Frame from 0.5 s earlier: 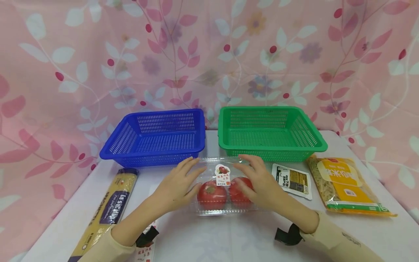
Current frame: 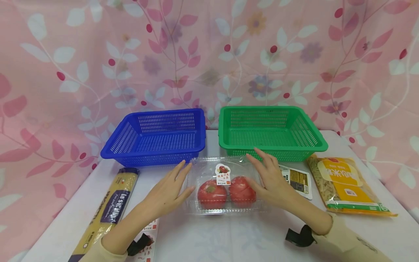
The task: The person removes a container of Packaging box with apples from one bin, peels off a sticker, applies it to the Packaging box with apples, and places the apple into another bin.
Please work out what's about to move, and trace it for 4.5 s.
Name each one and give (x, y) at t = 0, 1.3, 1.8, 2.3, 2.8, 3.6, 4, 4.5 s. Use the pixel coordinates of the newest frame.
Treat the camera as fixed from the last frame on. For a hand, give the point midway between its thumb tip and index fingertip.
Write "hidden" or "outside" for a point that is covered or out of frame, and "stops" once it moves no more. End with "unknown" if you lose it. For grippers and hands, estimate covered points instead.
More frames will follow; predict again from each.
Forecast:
clear plastic box of red apples: (224, 186) (224, 185) (224, 185) (224, 184) (221, 185) (214, 177) (206, 172) (198, 163)
left hand: (191, 176) (195, 192) (196, 192) (197, 192) (197, 195) (190, 188) (183, 182) (173, 174)
right hand: (245, 168) (247, 187) (246, 186) (245, 187) (242, 189) (235, 178) (228, 173) (219, 164)

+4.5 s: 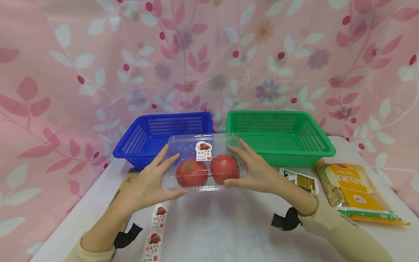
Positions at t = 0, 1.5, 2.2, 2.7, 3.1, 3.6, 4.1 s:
clear plastic box of red apples: (205, 163) (169, 129) (169, 130) (171, 133) (172, 137) stops
left hand: (181, 173) (149, 125) (152, 127) (155, 133) (157, 138) (157, 140) unknown
right hand: (226, 165) (183, 125) (180, 126) (181, 131) (182, 136) stops

